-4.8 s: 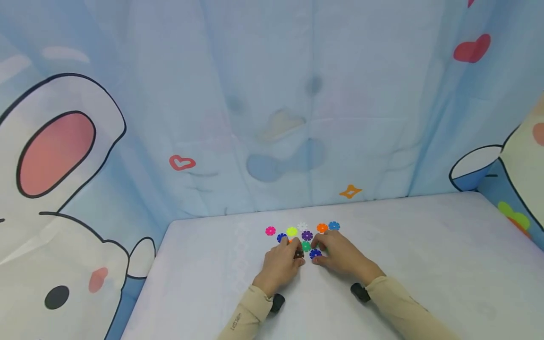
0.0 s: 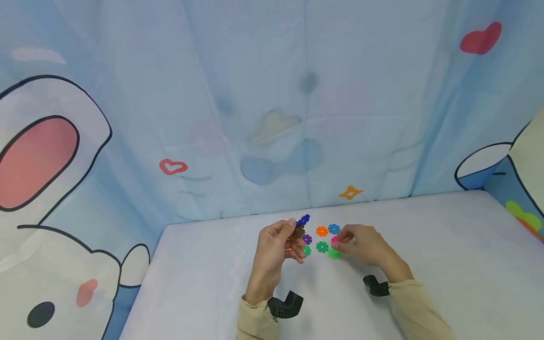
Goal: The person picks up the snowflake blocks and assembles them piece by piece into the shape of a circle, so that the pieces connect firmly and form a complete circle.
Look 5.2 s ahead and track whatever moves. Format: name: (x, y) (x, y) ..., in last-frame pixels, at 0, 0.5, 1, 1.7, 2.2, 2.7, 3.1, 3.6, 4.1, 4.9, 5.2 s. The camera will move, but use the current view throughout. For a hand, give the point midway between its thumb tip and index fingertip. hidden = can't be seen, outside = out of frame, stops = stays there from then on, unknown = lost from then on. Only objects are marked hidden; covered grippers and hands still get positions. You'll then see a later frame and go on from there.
brown snowflake block: (298, 231) (304, 232) (303, 233) (309, 232) (313, 240) (316, 241) (322, 241) (312, 248) (310, 242) (320, 247) (327, 251)
dark blue snowflake block: (303, 220) (309, 220) (309, 221) (316, 224) (320, 229) (321, 232) (323, 229) (309, 235) (305, 229) (315, 235) (322, 238)
light green snowflake block: (334, 253) (335, 253) (330, 254) (328, 217) (329, 220) (329, 223) (329, 219) (311, 223) (302, 217) (312, 220) (320, 223)
green snowflake block: (322, 246) (322, 246) (322, 246) (322, 246) (322, 246) (322, 246) (322, 246) (322, 246) (323, 245) (331, 213) (332, 214)
left hand: (314, 225) (319, 225) (318, 225) (324, 228) (330, 231) (331, 233) (335, 230) (323, 224) (314, 219) (327, 222) (334, 225)
right hand: (347, 240) (346, 248) (345, 250) (342, 211) (342, 213) (340, 216) (343, 210) (336, 215) (335, 244) (347, 211) (349, 208)

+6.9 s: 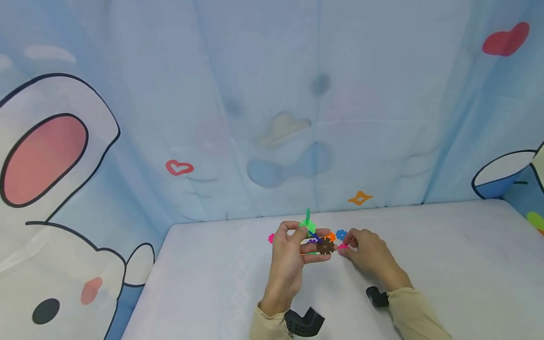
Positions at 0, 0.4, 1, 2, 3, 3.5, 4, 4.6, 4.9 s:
brown snowflake block: (326, 246) (329, 246) (341, 267) (342, 272) (325, 240) (337, 256) (352, 275) (352, 282) (345, 275)
dark blue snowflake block: (315, 237) (319, 239) (334, 253) (334, 262) (313, 240) (324, 252) (338, 268) (339, 275) (332, 269)
light green snowflake block: (309, 227) (313, 229) (329, 240) (327, 249) (300, 238) (311, 246) (325, 258) (326, 265) (319, 260)
green snowflake block: (308, 216) (310, 219) (332, 228) (327, 237) (294, 227) (307, 235) (321, 245) (323, 251) (315, 248)
pink snowflake block: (343, 246) (342, 239) (339, 215) (329, 224) (287, 218) (302, 223) (320, 232) (324, 238) (315, 234)
green snowflake block: hidden hidden hidden hidden (316, 260) (323, 232) (330, 220) (329, 230) (320, 225)
left hand: (319, 224) (324, 223) (341, 234) (337, 233) (311, 217) (320, 222) (333, 230) (337, 235) (330, 233)
right hand: (356, 247) (354, 237) (357, 210) (346, 218) (324, 261) (337, 233) (347, 217) (345, 226) (338, 223)

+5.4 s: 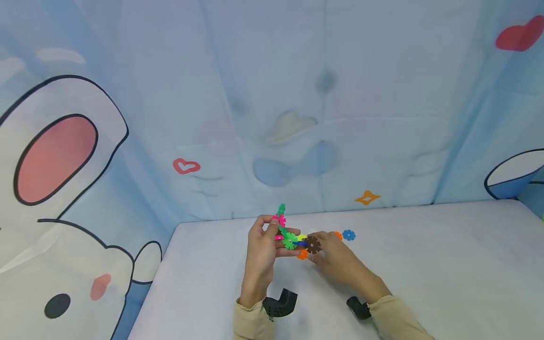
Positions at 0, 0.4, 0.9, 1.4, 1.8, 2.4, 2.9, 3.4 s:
brown snowflake block: hidden (315, 247) (321, 248) (329, 246) (343, 258) (350, 282) (345, 281) hidden
dark blue snowflake block: hidden (304, 245) (309, 246) (317, 244) (330, 255) (338, 275) (333, 275) hidden
light green snowflake block: hidden (292, 241) (298, 242) (303, 243) (317, 249) (325, 265) (320, 266) hidden
green snowflake block: hidden (286, 232) (291, 232) (297, 232) (310, 238) (323, 252) (317, 255) hidden
pink snowflake block: hidden (282, 221) (287, 221) (291, 222) (305, 226) (322, 238) (317, 243) hidden
green snowflake block: hidden (284, 210) (289, 210) (292, 210) (308, 214) (327, 228) (321, 231) hidden
orange snowflake block: (303, 254) (310, 258) (317, 263) (319, 255) (332, 216) (335, 215) (327, 220) hidden

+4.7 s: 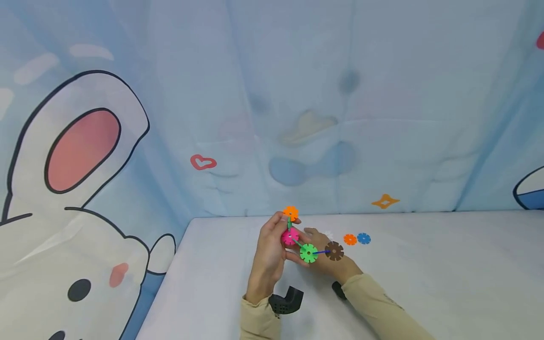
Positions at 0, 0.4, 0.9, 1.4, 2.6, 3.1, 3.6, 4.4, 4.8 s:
brown snowflake block: hidden (343, 257) (346, 261) (354, 268) (367, 297) (351, 297) (330, 262) (337, 262) (339, 269)
dark blue snowflake block: hidden (330, 258) (334, 261) (340, 267) (350, 291) (337, 290) (317, 264) (324, 265) (326, 269)
light green snowflake block: hidden (316, 257) (320, 260) (325, 266) (333, 284) (322, 282) (304, 264) (311, 266) (313, 267)
green snowflake block: hidden (306, 247) (311, 250) (316, 254) (327, 270) (316, 269) (295, 254) (302, 257) (304, 259)
pink snowflake block: hidden (298, 239) (302, 241) (308, 244) (322, 256) (312, 254) (288, 245) (294, 249) (297, 250)
green snowflake block: hidden (297, 227) (302, 229) (308, 231) (322, 239) (312, 240) (283, 234) (290, 237) (293, 237)
orange snowflake block: hidden (298, 216) (303, 217) (310, 219) (327, 228) (317, 229) (282, 222) (291, 224) (295, 225)
dark blue snowflake block: hidden (320, 265) hidden hidden (340, 221) (329, 222) (287, 211) (298, 214) (303, 215)
neon yellow snowflake block: hidden hidden hidden hidden hidden hidden (322, 240) (329, 253) (332, 242)

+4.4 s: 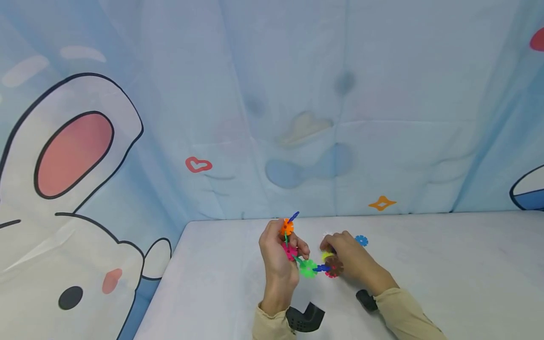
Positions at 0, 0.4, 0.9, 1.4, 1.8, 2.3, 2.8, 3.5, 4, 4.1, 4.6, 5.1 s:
brown snowflake block: (334, 265) (336, 272) (344, 286) (346, 293) (347, 294) (349, 298) (357, 299) (348, 278) (348, 274) (350, 274) (355, 278) (366, 287)
dark blue snowflake block: (321, 268) (323, 272) (330, 284) (330, 289) (330, 289) (333, 293) (341, 296) (335, 279) (336, 277) (336, 277) (342, 281) (351, 290)
light green snowflake block: (308, 269) (310, 271) (314, 279) (316, 283) (316, 284) (318, 287) (326, 291) (322, 280) (321, 278) (322, 279) (328, 283) (335, 291)
green snowflake block: (298, 261) (300, 263) (306, 269) (308, 272) (308, 272) (309, 274) (317, 279) (311, 273) (310, 272) (311, 272) (317, 276) (324, 282)
pink snowflake block: (291, 252) (294, 254) (302, 256) (305, 258) (304, 258) (305, 260) (312, 265) (302, 263) (299, 262) (301, 263) (306, 267) (314, 272)
green snowflake block: (286, 240) (289, 240) (297, 244) (302, 246) (302, 247) (303, 249) (308, 252) (296, 251) (293, 252) (295, 252) (301, 256) (308, 261)
orange snowflake block: (287, 227) (292, 228) (304, 231) (308, 233) (307, 234) (309, 235) (311, 241) (294, 238) (290, 238) (293, 240) (300, 243) (308, 247)
dark blue snowflake block: (294, 216) (300, 218) (313, 222) (319, 225) (316, 225) (317, 227) (316, 230) (295, 227) (293, 227) (293, 228) (302, 230) (310, 234)
neon yellow snowflake block: (327, 256) (329, 244) (335, 216) (334, 216) (331, 219) (330, 220) (325, 223) (301, 217) (298, 217) (298, 217) (305, 218) (314, 222)
pink snowflake block: (332, 274) (332, 274) (332, 274) (332, 274) (332, 274) (332, 274) (332, 274) (332, 274) (334, 271) (334, 270) (339, 219) hidden
left hand: (300, 225) (304, 225) (315, 224) (320, 226) (319, 227) (321, 228) (326, 228) (310, 221) (306, 220) (309, 220) (317, 220) (326, 224)
right hand: (337, 254) (341, 245) (351, 211) (351, 212) (348, 216) (347, 217) (342, 221) (340, 247) (346, 263) (345, 263) (350, 217) (349, 221)

